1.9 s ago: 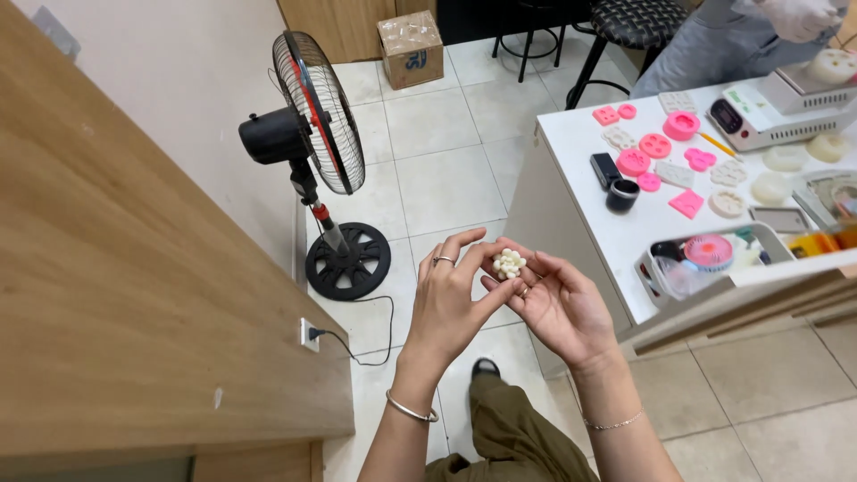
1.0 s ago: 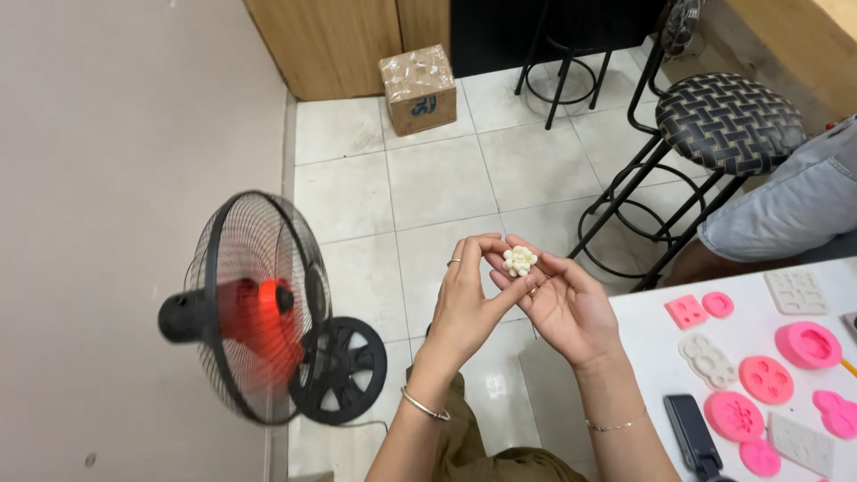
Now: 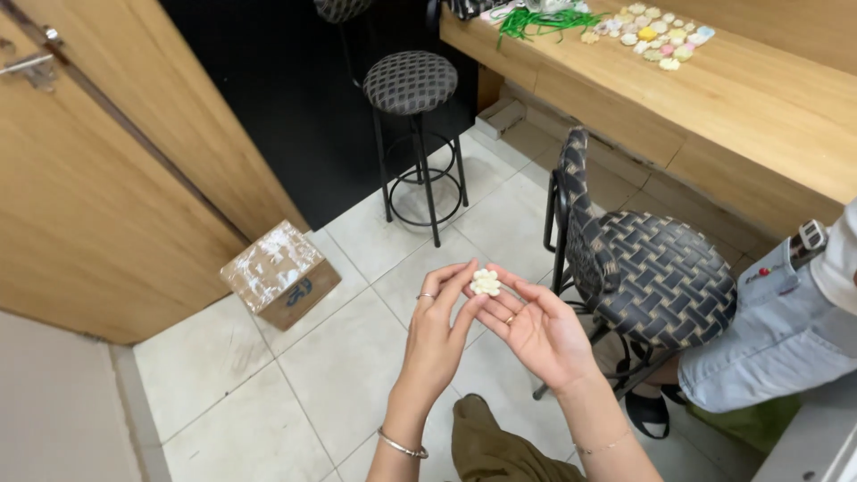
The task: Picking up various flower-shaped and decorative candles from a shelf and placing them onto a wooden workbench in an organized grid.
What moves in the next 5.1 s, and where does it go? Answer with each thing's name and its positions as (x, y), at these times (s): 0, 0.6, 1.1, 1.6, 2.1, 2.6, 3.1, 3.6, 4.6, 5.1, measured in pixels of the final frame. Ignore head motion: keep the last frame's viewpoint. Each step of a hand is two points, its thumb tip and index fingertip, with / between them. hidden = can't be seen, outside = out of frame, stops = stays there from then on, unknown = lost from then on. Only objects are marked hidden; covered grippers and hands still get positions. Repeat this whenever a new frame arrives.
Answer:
small white flower candle: (485, 283) (523, 184) (529, 127) (545, 87) (608, 39) (633, 46) (628, 58) (629, 51) (602, 45) (602, 45)
left hand: (482, 299)/(478, 262) (531, 165)/(523, 147) (527, 104)/(527, 83) (536, 57)/(539, 36) (595, 5)/outside (596, 8)/outside (583, 1)/outside (597, 6)/(601, 3) outside outside
right hand: (524, 283)/(488, 269) (557, 168)/(532, 159) (542, 103)/(537, 103) (537, 66)/(550, 59) (608, 12)/(618, 6) (630, 24)/(640, 20) (627, 40)/(637, 36) (628, 29)/(640, 27) (615, 22)/(615, 21) outside

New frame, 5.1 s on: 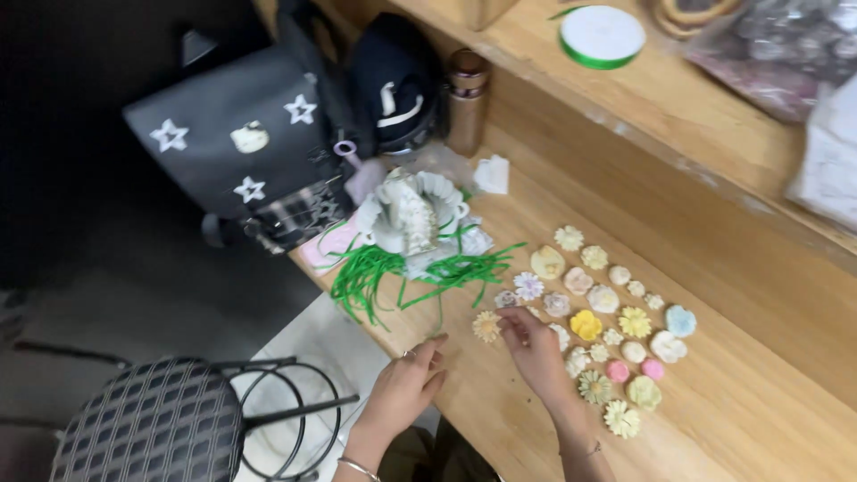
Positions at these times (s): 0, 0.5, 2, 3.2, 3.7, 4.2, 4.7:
left hand: (443, 380)/(442, 345) (247, 463)/(239, 434) unknown
right hand: (504, 326)/(501, 311) (339, 369)/(328, 360) unknown

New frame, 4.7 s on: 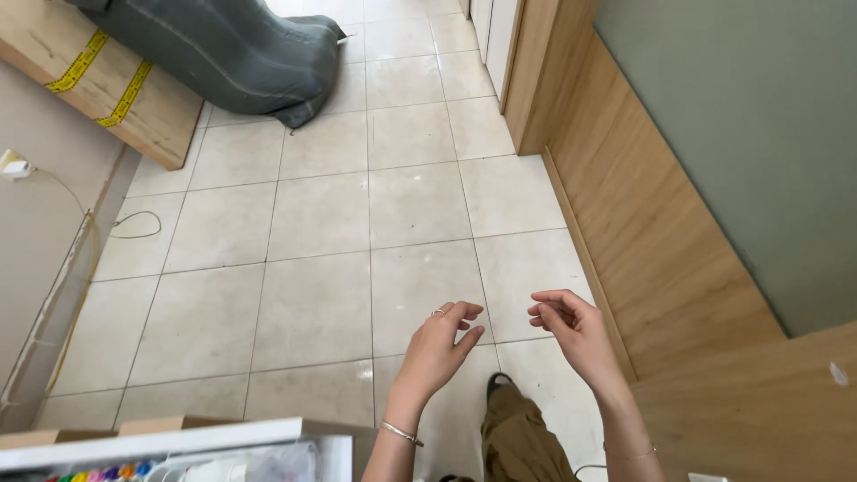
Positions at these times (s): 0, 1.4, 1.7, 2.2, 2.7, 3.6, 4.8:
left hand: (482, 330)/(479, 316) outside outside outside outside outside outside
right hand: (543, 306)/(533, 298) (538, 7)/(533, 8) outside outside outside outside outside

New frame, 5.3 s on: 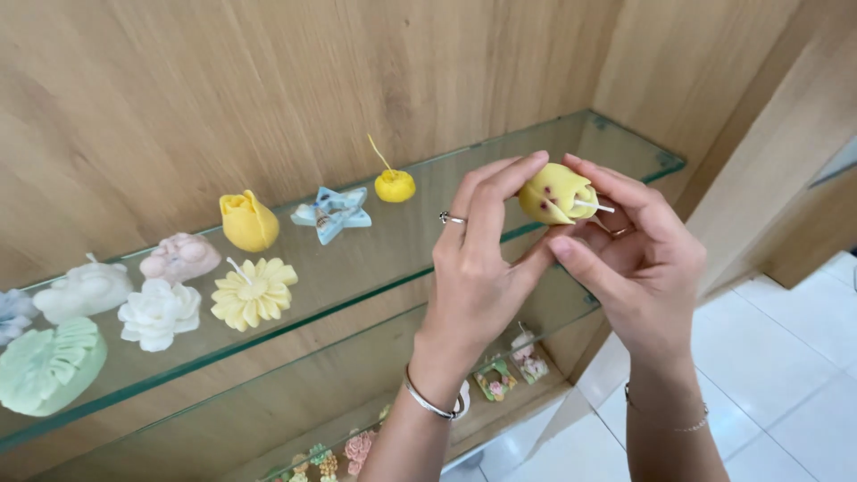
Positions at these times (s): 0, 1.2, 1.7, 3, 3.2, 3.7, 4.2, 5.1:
pale yellow speckled tulip candle: (556, 195) (738, 338) (746, 369) outside outside outside outside outside
left hand: (566, 230)/(544, 159) (742, 369)/(727, 306) (767, 437)/(776, 322) outside outside outside outside outside
right hand: (561, 235)/(588, 169) (737, 341)/(688, 315) (810, 378)/(726, 350) outside outside outside outside outside

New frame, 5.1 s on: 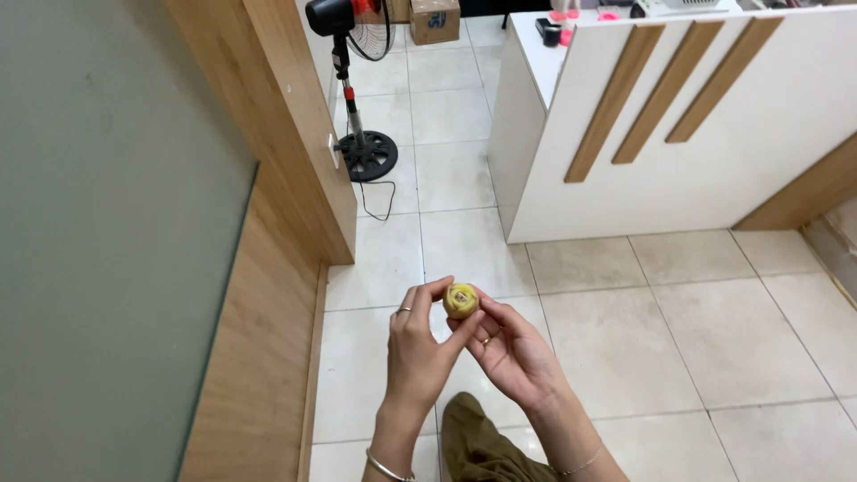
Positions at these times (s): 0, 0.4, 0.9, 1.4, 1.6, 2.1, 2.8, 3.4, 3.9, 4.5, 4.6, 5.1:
pale yellow speckled tulip candle: (461, 300) (445, 172) (418, 45) outside outside outside outside outside outside outside outside outside
left hand: (482, 315)/(449, 280) (461, 175)/(436, 160) (427, 48)/(407, 40) outside outside outside outside outside outside outside outside outside
right hand: (491, 301)/(468, 292) (471, 180)/(454, 174) (444, 66)/(432, 60) outside outside outside outside outside outside outside outside outside

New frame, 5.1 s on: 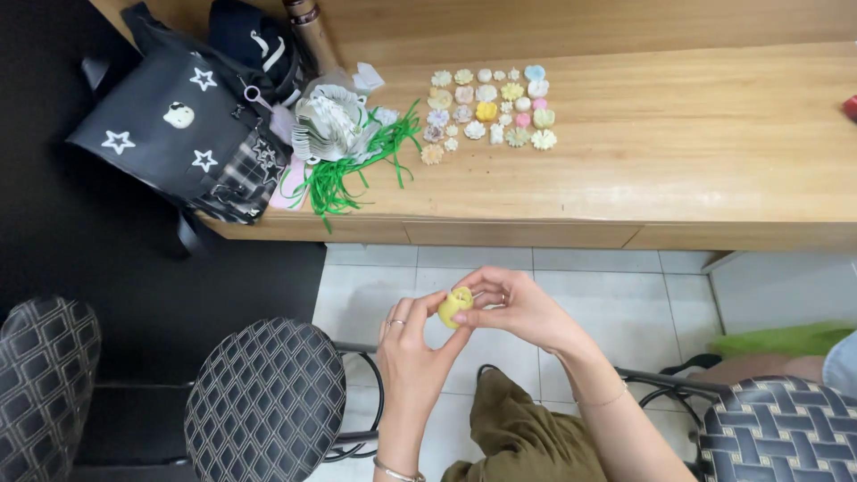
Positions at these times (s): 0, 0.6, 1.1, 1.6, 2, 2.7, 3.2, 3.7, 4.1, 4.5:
pale yellow speckled tulip candle: (455, 307) (518, 188) (488, 136) (478, 151) (467, 132) (468, 140) stops
left hand: (466, 330)/(442, 303) (457, 202)/(448, 185) (431, 119)/(429, 113) (423, 114)/(423, 111) (426, 113)/(425, 110) (424, 107)/(424, 104) (424, 103)/(423, 100) (437, 123)/(433, 116) (475, 117)/(471, 109) (436, 167)/(430, 163)
right hand: (460, 320)/(456, 297) (523, 165)/(521, 158) (490, 109)/(488, 106) (476, 128)/(479, 123) (459, 111)/(463, 103) (459, 120)/(465, 108) (458, 119)/(467, 104) (502, 113)/(499, 109) (490, 114)/(484, 110) (457, 113)/(446, 107)

